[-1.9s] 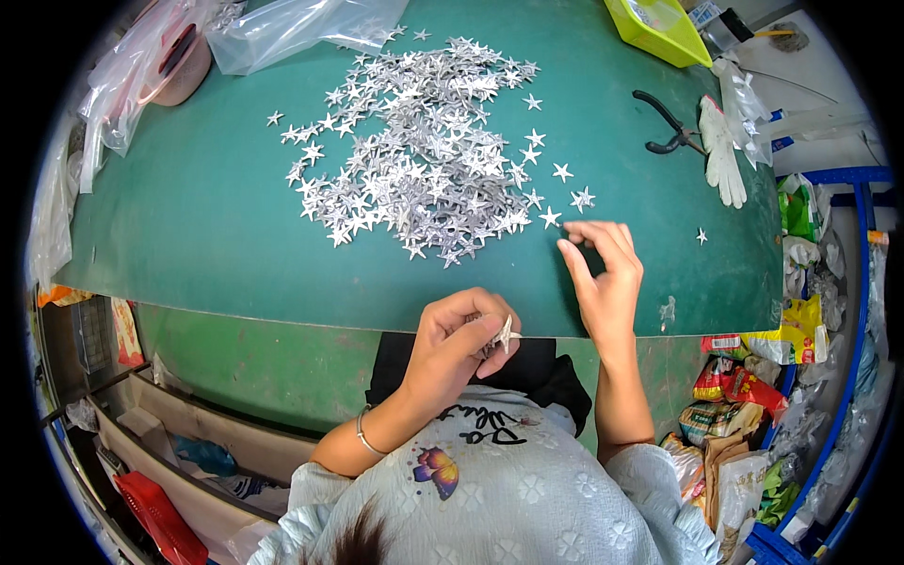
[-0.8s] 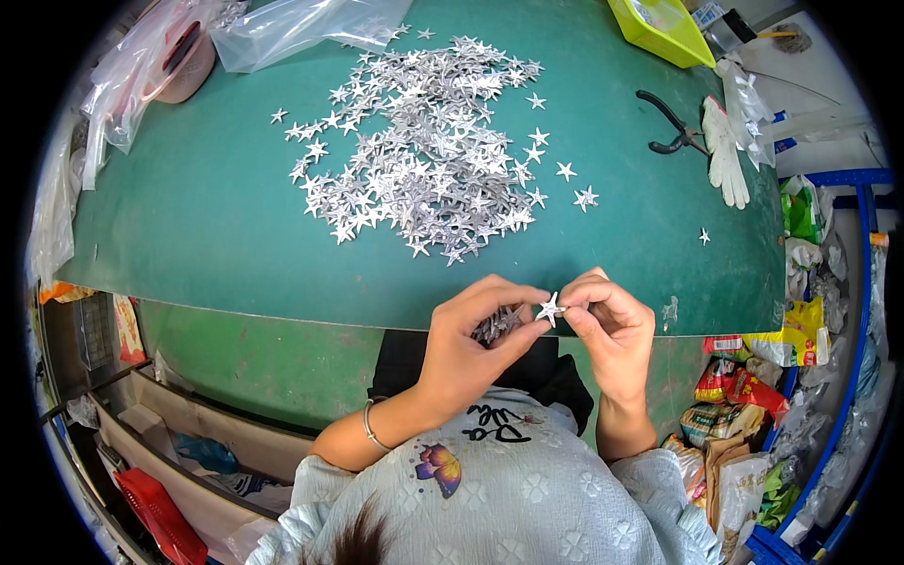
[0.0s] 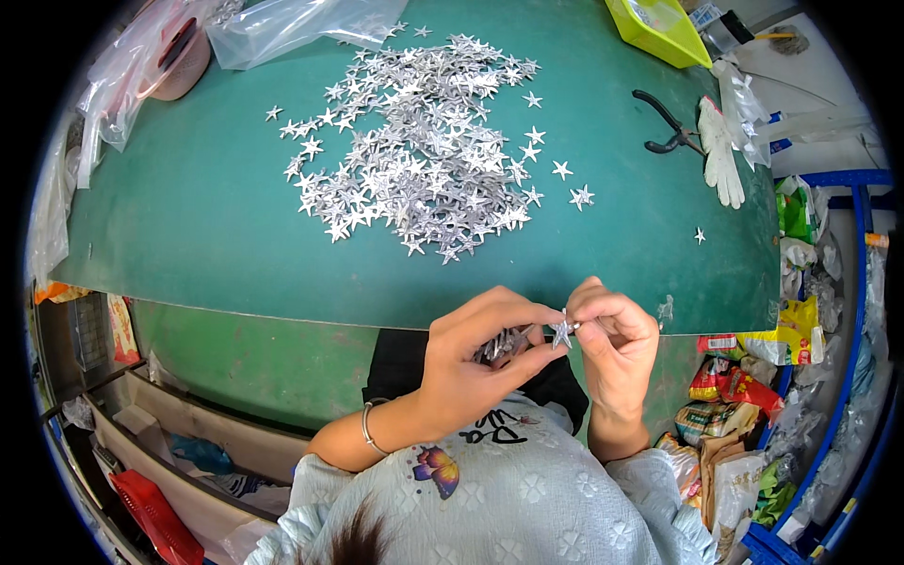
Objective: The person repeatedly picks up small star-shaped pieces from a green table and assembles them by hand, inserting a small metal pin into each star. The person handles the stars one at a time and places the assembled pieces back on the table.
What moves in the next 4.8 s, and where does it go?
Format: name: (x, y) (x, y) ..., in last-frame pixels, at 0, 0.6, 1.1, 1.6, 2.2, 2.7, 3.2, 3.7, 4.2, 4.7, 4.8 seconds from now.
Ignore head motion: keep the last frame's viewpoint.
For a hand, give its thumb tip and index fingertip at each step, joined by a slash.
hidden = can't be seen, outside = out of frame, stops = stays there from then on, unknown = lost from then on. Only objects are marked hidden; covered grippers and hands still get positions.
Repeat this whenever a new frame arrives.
bunch of silver stars: (500, 346) (517, 355) (518, 358) (500, 320) (497, 318) (496, 319) (490, 305) (494, 312) (494, 320) stops
silver star: (562, 333) (582, 340) (580, 345) (550, 303) hidden hidden hidden hidden hidden hidden hidden
silver star: (581, 196) (581, 196) (581, 196) (581, 196) (597, 209) (592, 229) (570, 267) (550, 304) (553, 317) stops
silver star: (581, 196) (581, 196) (581, 196) (581, 196) (593, 206) (562, 275) stops
left hand: (555, 347)/(559, 315) (566, 353)/(575, 321) (564, 355)/(571, 332) (542, 312)/(546, 323) (504, 280)/(533, 291) (511, 288)/(530, 285) (519, 286)/(536, 282) (534, 308)/(540, 304) (534, 316)/(542, 315) (534, 316)/(546, 311) (536, 319)/(547, 310)
right hand: (575, 329)/(575, 317) (591, 338)/(588, 329) (588, 339)/(585, 328) (567, 299)/(570, 291) (605, 221)/(607, 218) (597, 237)/(600, 232) (587, 266)/(582, 257) (561, 309)/(561, 294) (561, 321)/(563, 307) stops

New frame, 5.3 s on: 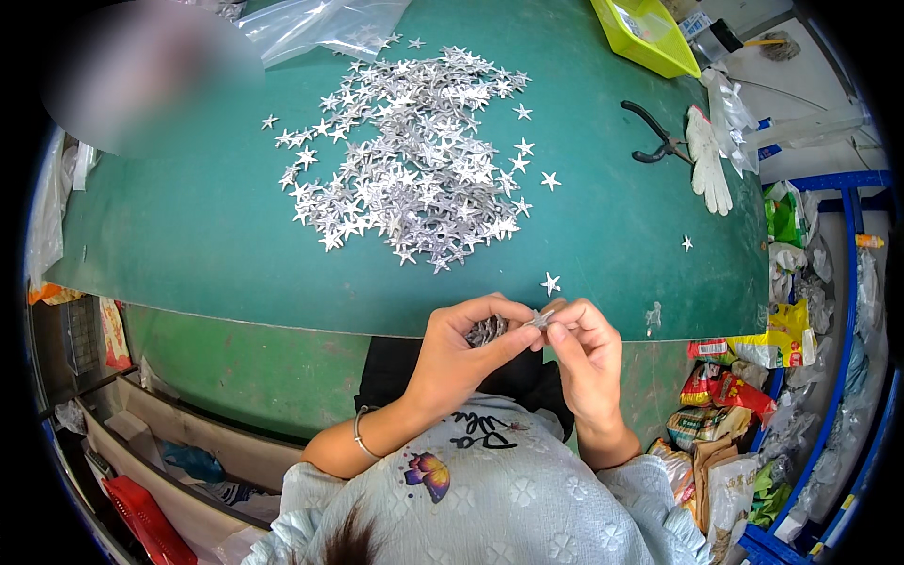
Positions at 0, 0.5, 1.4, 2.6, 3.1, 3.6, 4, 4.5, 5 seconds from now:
bunch of silver stars: (486, 331) (486, 332) (493, 332) (477, 347) (459, 334) (460, 328) (464, 320) (457, 331) (462, 337)
silver star: (551, 284) (551, 284) (545, 323) (496, 334) hidden hidden hidden hidden hidden
silver star: hidden hidden hidden hidden (514, 237) (543, 257) (521, 311) (518, 322) (525, 333)
left hand: (533, 332)/(536, 325) (494, 310)/(511, 306) (529, 328)/(535, 323) (486, 322)/(501, 331) (465, 292)/(485, 295) (480, 295)/(494, 299) (502, 316)/(508, 307) (498, 329)/(501, 318) (503, 340)/(510, 326)
right hand: (550, 328)/(548, 331) (577, 299)/(585, 281) (556, 331)/(563, 320) (527, 316)/(531, 310) (524, 245)/(528, 236) (552, 257)/(547, 248) (530, 309)/(528, 293) (526, 333)/(534, 306) (532, 332)/(537, 320)

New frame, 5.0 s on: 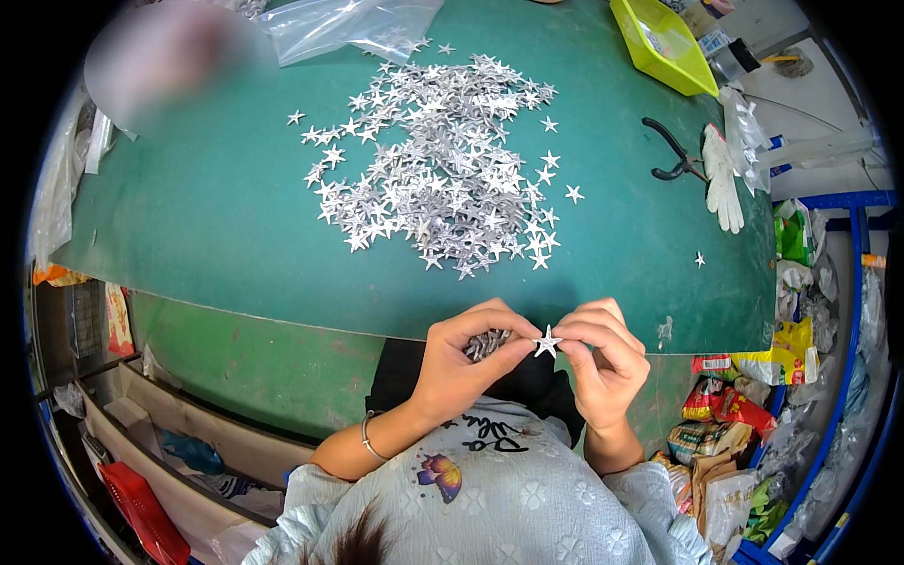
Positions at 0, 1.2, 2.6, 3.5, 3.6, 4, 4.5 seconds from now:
silver star: (549, 240) (549, 240) (535, 328) (541, 329) (544, 332) (544, 340) (536, 334)
left hand: (526, 348)/(533, 335) (491, 326)/(506, 336) (514, 326)/(522, 326) (518, 331)/(523, 328) (519, 333)/(523, 328) (527, 341)/(531, 344) (526, 336)/(530, 335)
right hand: (553, 341)/(559, 330) (537, 279)/(553, 259) (540, 330)/(547, 318) (548, 336)/(549, 323) (549, 337)/(549, 326) (555, 333)/(551, 327) (554, 325)/(546, 323)

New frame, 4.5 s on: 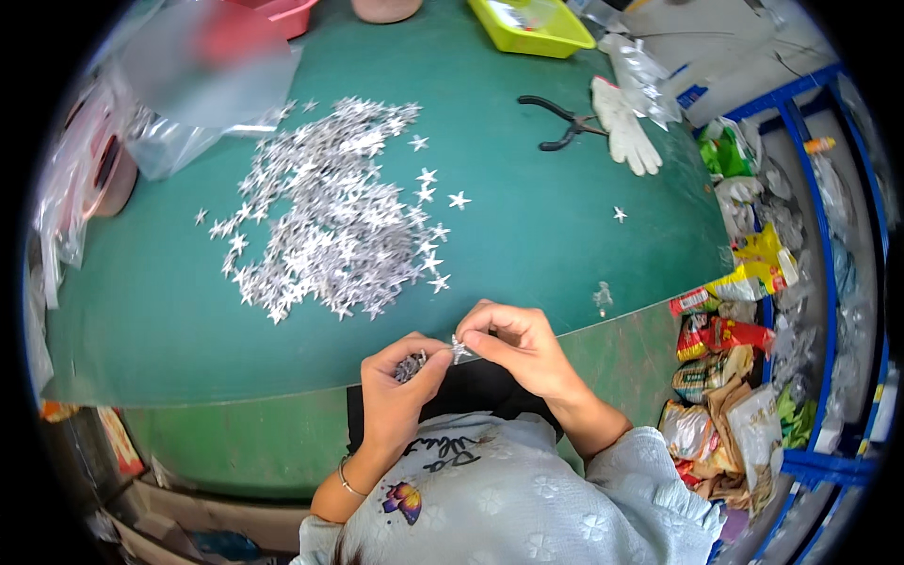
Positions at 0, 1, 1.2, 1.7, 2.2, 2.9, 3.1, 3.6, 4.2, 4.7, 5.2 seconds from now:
bunch of silver stars: (410, 367) (420, 351) (428, 348) (467, 345) (460, 369) (449, 363) (433, 365) (385, 381) (374, 368) (370, 365) (377, 371)
silver star: (459, 347) (582, 259) (582, 257) (510, 331) (499, 341) (481, 347) (465, 343) hidden hidden hidden hidden
silver star: hidden hidden hidden hidden hidden hidden hidden hidden (408, 326) (422, 336) (425, 339)
left hand: (445, 354)/(449, 352) (447, 339)/(451, 334) (453, 336)/(457, 331) (499, 336)/(501, 330) (485, 337)/(493, 351) (484, 357)/(481, 341) (472, 355)/(465, 336) (386, 351)/(400, 340) (386, 335)/(407, 336) (402, 345)/(412, 348) (409, 353)/(420, 351)
right hand: (469, 335)/(462, 336) (597, 266)/(600, 252) (593, 265)/(597, 260) (529, 334)/(541, 321) (513, 343)/(514, 335) (488, 347)/(491, 336) (478, 343)/(479, 333) (417, 291)/(408, 268) (419, 324)/(418, 312) (431, 347)/(429, 328) (434, 345)/(435, 334)

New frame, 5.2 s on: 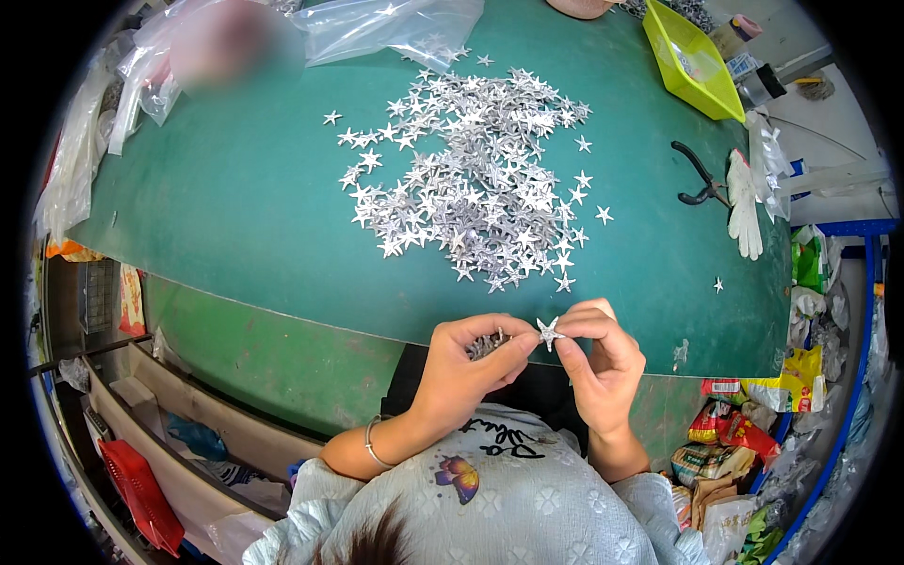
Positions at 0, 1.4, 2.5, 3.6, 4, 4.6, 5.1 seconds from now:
bunch of silver stars: (486, 345) (489, 346) (453, 350) (458, 342) (447, 327) (463, 329) (468, 329)
silver star: (548, 332) (529, 337) hidden hidden hidden hidden hidden
silver star: hidden hidden (501, 250) (515, 326) (486, 315) hidden hidden
silver star: hidden hidden hidden hidden hidden (542, 252) (525, 318)
left hand: (529, 339)/(536, 341) (520, 351)/(537, 328) (465, 313)/(480, 321) (507, 344)/(511, 323) (475, 317)/(475, 330) (481, 310)/(499, 299) (510, 331)/(517, 318)
right hand: (553, 340)/(561, 332) (546, 353)/(547, 341) (507, 258)/(509, 245) (527, 323)/(517, 325) (537, 285)/(537, 269) (547, 262)/(549, 254) (539, 324)/(539, 308)

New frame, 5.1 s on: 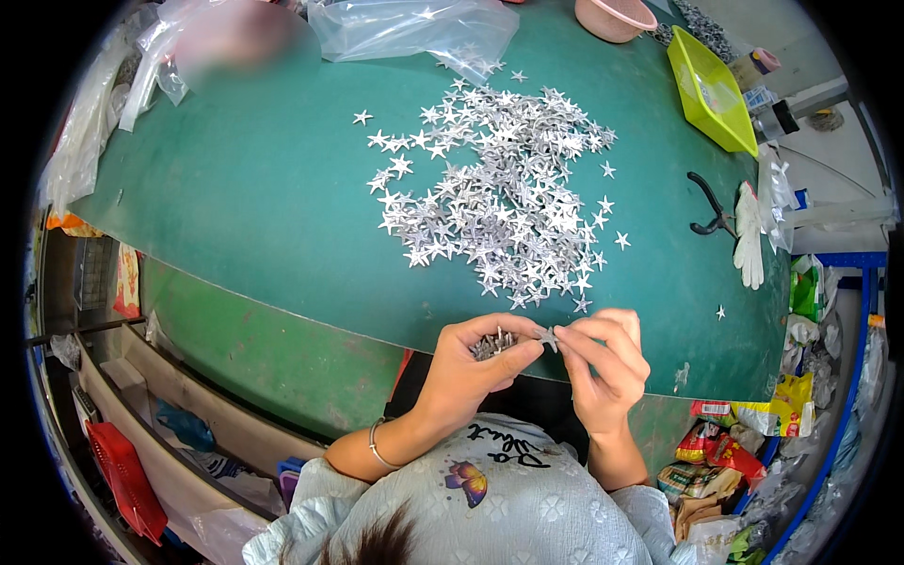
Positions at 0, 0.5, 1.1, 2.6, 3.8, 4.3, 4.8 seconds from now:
bunch of silver stars: (492, 345) (493, 356) (501, 355) hidden hidden (450, 389) (492, 351)
left hand: (533, 349)/(539, 337) (536, 360)/(539, 352) (543, 358)/(542, 349) (648, 259)/(645, 269) (623, 218)/(616, 242) (440, 324)/(451, 353) (521, 333)/(529, 324)
right hand: (560, 343)/(563, 329) (559, 351)/(565, 340) (556, 352)/(560, 340) (593, 222)/(581, 225) (597, 260)/(589, 283) (560, 252)/(561, 242) (591, 287)/(585, 272)

